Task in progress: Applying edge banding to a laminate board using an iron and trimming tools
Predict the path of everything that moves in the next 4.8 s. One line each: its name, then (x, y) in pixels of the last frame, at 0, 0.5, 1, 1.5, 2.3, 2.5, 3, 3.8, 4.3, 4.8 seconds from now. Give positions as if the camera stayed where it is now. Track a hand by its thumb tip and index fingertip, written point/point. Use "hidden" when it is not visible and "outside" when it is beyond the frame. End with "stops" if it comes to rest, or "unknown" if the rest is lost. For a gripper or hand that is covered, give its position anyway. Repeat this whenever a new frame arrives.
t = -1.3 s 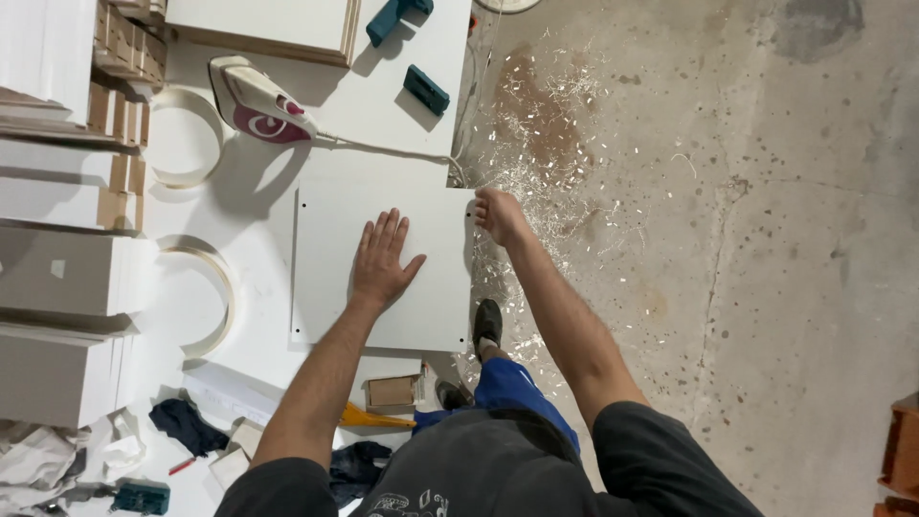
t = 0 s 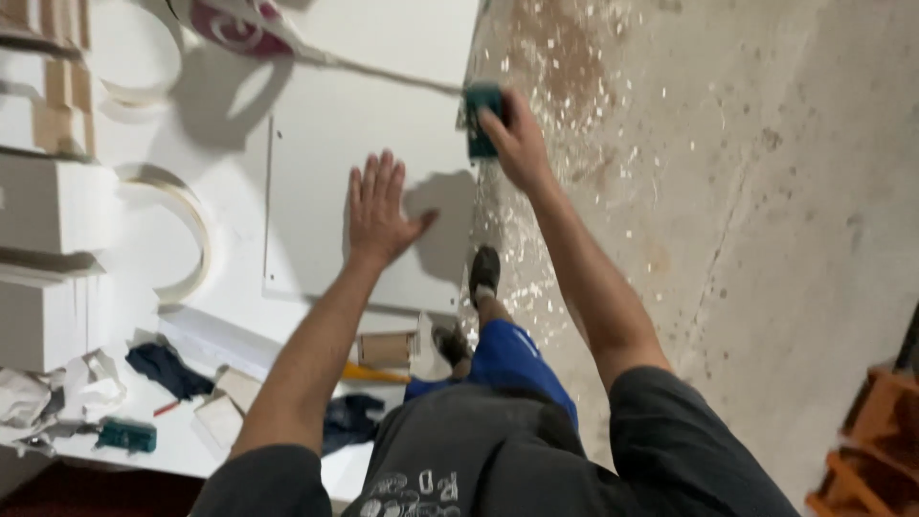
teal edge trimmer: (482, 119) (465, 329) (465, 312) (481, 205) (437, 9) (437, 9) hidden hidden hidden hidden
brown sanding block: (386, 346) (386, 346) (386, 346) (386, 346) (386, 346) (386, 346) (380, 349) (471, 298) (484, 176) (486, 141)
left hand: (436, 213)/(397, 159) (435, 214)/(400, 163) (436, 213)/(399, 161) (440, 212)/(414, 164) (439, 212)/(415, 166) (436, 212)/(413, 168) (435, 217)/(416, 174) stops
right hand: (480, 116)/(482, 97) (470, 323)/(472, 304) (465, 306)/(473, 286) (479, 196)/(489, 178) outside (423, 267)/(419, 258) (386, 362)/(376, 353) (469, 324)/(477, 302) (481, 209)/(480, 190) (480, 177)/(488, 152)

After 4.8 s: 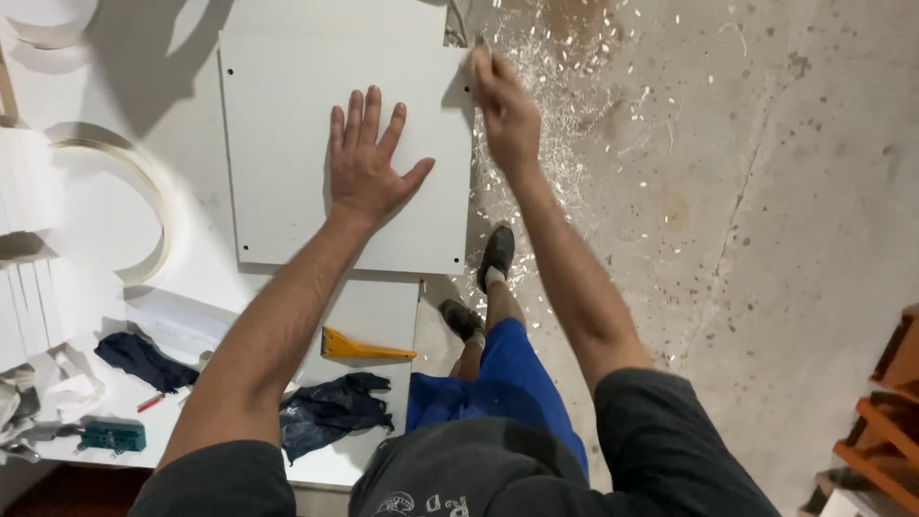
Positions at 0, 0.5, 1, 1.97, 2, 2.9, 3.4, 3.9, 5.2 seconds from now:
brown sanding block: (480, 65) (472, 122) (463, 170) (442, 303) (429, 314) (384, 299) stops
yellow scraper: (362, 348) (362, 348) (362, 348) (362, 348) (362, 348) (448, 313) (450, 285) (460, 166) (574, 281)
left hand: (431, 161)/(401, 106) (431, 159)/(402, 106) (427, 158)/(397, 107) (423, 160)/(396, 107) (423, 160)/(396, 109) (420, 160)/(396, 113) (421, 158)/(395, 112) (425, 156)/(397, 112) (608, 254)/(593, 252)
right hand: (475, 109)/(483, 76) (470, 134)/(468, 113) (468, 208)/(465, 181) (435, 323)/(433, 302) (421, 325)/(418, 307) (450, 319)/(443, 327) (449, 291)/(445, 299) (460, 167)/(454, 172) (572, 303)/(566, 288)

